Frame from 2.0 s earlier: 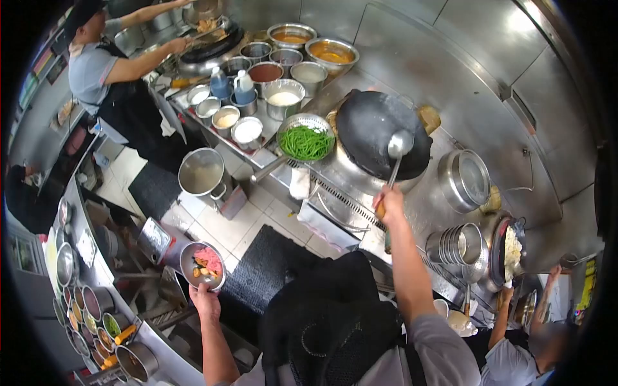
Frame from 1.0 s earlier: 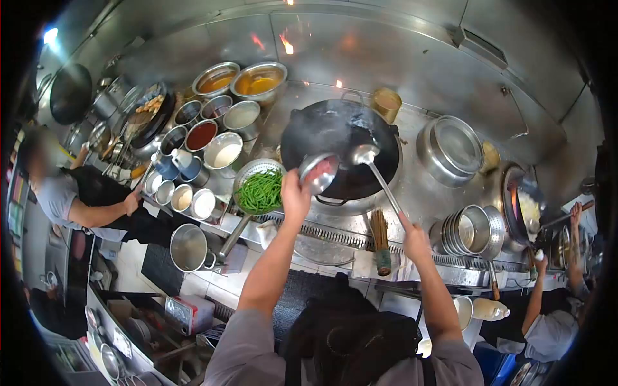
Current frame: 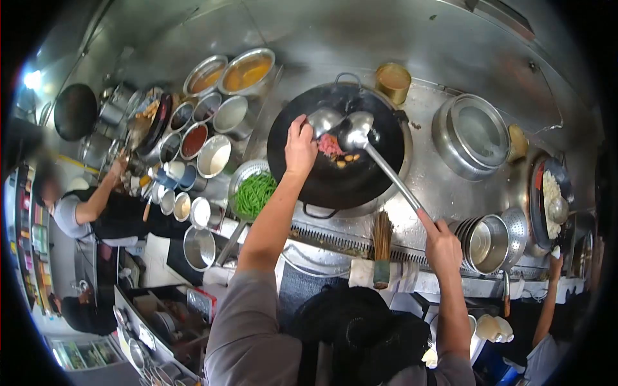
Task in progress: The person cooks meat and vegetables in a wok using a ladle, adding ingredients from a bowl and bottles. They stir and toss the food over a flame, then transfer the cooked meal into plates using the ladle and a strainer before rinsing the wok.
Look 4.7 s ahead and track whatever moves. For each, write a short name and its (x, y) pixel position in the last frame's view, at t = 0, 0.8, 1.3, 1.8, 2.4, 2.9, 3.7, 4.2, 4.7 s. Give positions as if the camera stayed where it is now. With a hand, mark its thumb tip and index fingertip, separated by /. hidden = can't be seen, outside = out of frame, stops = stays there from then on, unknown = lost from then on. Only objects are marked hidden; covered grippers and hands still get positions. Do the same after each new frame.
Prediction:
long steel ladle: (386, 169) (331, 189) (344, 187) (358, 184) (343, 208) (354, 192) (347, 171) (373, 202) (345, 174)
small steel bowl: (323, 123) (195, 338) hidden hidden hidden hidden hidden hidden hidden
minced meat and vegetable mix: (333, 148) (333, 148) (333, 148) (333, 148) (314, 162) (324, 159) (336, 165) (320, 161) (328, 160)
left hand: (303, 136)/(303, 128) (202, 344)/(202, 345) unknown
right hand: (433, 237)/(421, 211) (360, 225)/(352, 201) unknown

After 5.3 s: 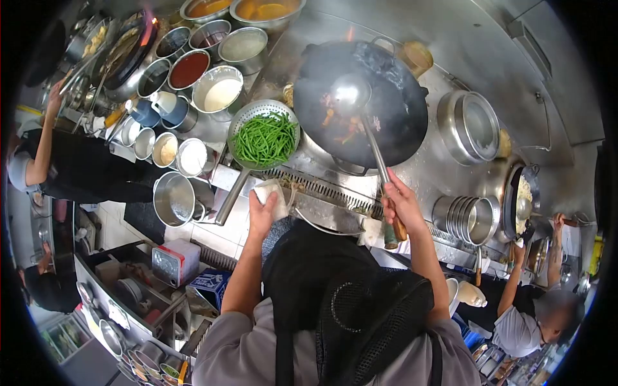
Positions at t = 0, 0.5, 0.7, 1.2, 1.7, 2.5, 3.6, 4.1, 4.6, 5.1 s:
long steel ladle: (372, 139) (376, 132) (364, 122) (421, 187) (386, 131) (375, 129) (389, 162) (380, 130) (380, 121) (420, 144)
folded white cloth: (271, 197) (273, 196) (282, 188) (339, 162) stops
minced meat and vegetable mix: (343, 116) (342, 110) (341, 112) (343, 97) (353, 106) (349, 112) (345, 105) (358, 121) (363, 127) (365, 134)
left hand: (275, 191)/(266, 184) (275, 190)/(268, 184) (284, 180)/(281, 172) (345, 153)/(347, 151) (345, 157)/(343, 154) (341, 153)/(340, 149) stops
right hand: (387, 183)/(388, 168) (380, 176)/(386, 157) (383, 181)/(386, 156) (455, 250)/(451, 218) (396, 179)/(404, 157) (382, 182)/(387, 165) (427, 221)/(422, 193) (412, 191)/(406, 164) (416, 180)/(408, 154) (467, 197)/(456, 169)

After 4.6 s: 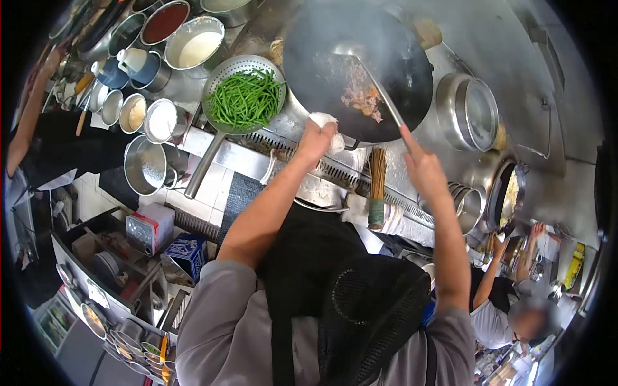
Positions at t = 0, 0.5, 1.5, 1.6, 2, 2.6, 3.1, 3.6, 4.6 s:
long steel ladle: (381, 92) (426, 127) (392, 100) (384, 107) (380, 102) (370, 99) (375, 91) (365, 102) (393, 117)
minced meat and vegetable mix: (361, 96) (366, 105) (354, 76) (351, 80) (345, 78) (345, 82) (345, 77) (341, 82) (337, 66)
right hand: (413, 163)/(409, 134) (468, 195)/(463, 163) (398, 149)/(406, 129) (395, 162)/(399, 141) (387, 158)/(390, 139) (378, 160)/(382, 140) (381, 143)/(386, 127) (377, 155)/(382, 136) (418, 186)/(419, 158)

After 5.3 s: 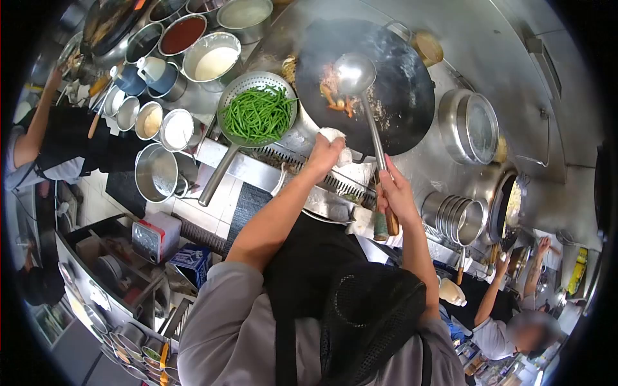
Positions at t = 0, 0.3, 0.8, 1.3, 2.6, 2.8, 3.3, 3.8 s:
long steel ladle: (372, 121) (371, 119) (374, 128) (390, 105) (387, 126) (383, 132) (393, 101) (420, 164)
minced meat and vegetable mix: (337, 94) (339, 96) (337, 96) (348, 91) (340, 89) (339, 89) (353, 92) (348, 100)
right hand: (383, 171)/(387, 155) (379, 168)/(383, 154) (388, 177)/(390, 160) (387, 157)/(397, 137) (396, 187)/(400, 167) (389, 182)/(394, 165) (391, 154)/(402, 133) (456, 237)/(451, 209)

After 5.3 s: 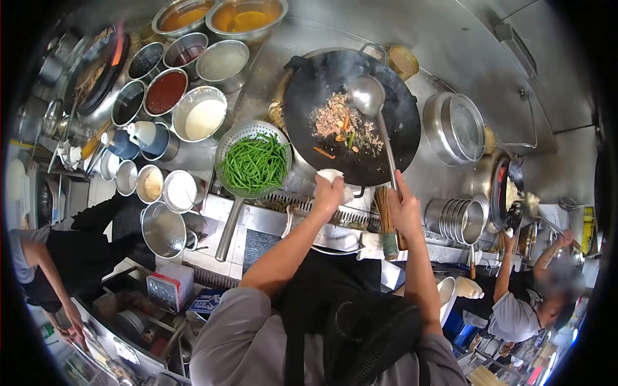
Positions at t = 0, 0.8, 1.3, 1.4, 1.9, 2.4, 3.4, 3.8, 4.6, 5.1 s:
long steel ladle: (386, 140) (416, 197) (379, 149) (379, 151) (371, 148) (404, 128) (413, 156) (300, 91) (182, 67) (223, 47)
folded white cloth: (334, 183) (333, 181) (331, 185) (323, 190) (279, 220) (280, 226) (273, 219) stops
minced meat and vegetable mix: (344, 124) (354, 136) (345, 128) (342, 134) (342, 135) (345, 131) (352, 137) stops
left hand: (338, 176)/(330, 170) (336, 175)/(329, 169) (331, 174)/(327, 171) (321, 177)/(319, 173) (279, 210)/(279, 202) (281, 218)/(277, 209) (272, 222)/(254, 208) (272, 224)/(255, 206) (221, 230)/(212, 204) (242, 233)/(233, 211)
right hand: (391, 188)/(400, 167) (454, 245)/(448, 221) (394, 197)/(400, 174) (394, 205)/(395, 183) (380, 191)/(383, 170) (402, 179)/(408, 156) (421, 216)/(426, 195) (321, 150)/(326, 117) (187, 82)/(197, 68) (260, 66)/(252, 55)

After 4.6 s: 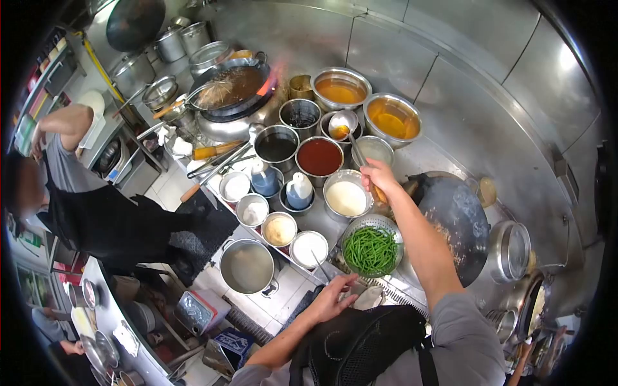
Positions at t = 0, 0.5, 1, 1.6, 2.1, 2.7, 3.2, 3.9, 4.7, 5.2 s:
long steel ladle: (357, 151) (427, 170) (461, 256) (481, 294) (467, 274) (466, 273) (462, 275) (489, 285) (466, 275) (482, 284)
minced meat and vegetable mix: (442, 239) (442, 239) (442, 239) (449, 254) (445, 246) (444, 252) (446, 253) (446, 259) (447, 265) hidden
left hand: (356, 295)/(356, 273) (369, 302)/(369, 283) (436, 315)/(446, 296) (432, 310)/(446, 290) stops
right hand: (362, 167)/(365, 156) (447, 198)/(437, 183) (467, 294)/(470, 277) (492, 329)/(493, 312) (466, 302)/(471, 287) (467, 304)/(468, 289) (463, 305)/(465, 290) (510, 318)/(508, 304) (480, 306)/(482, 292) (484, 314)/(488, 300)

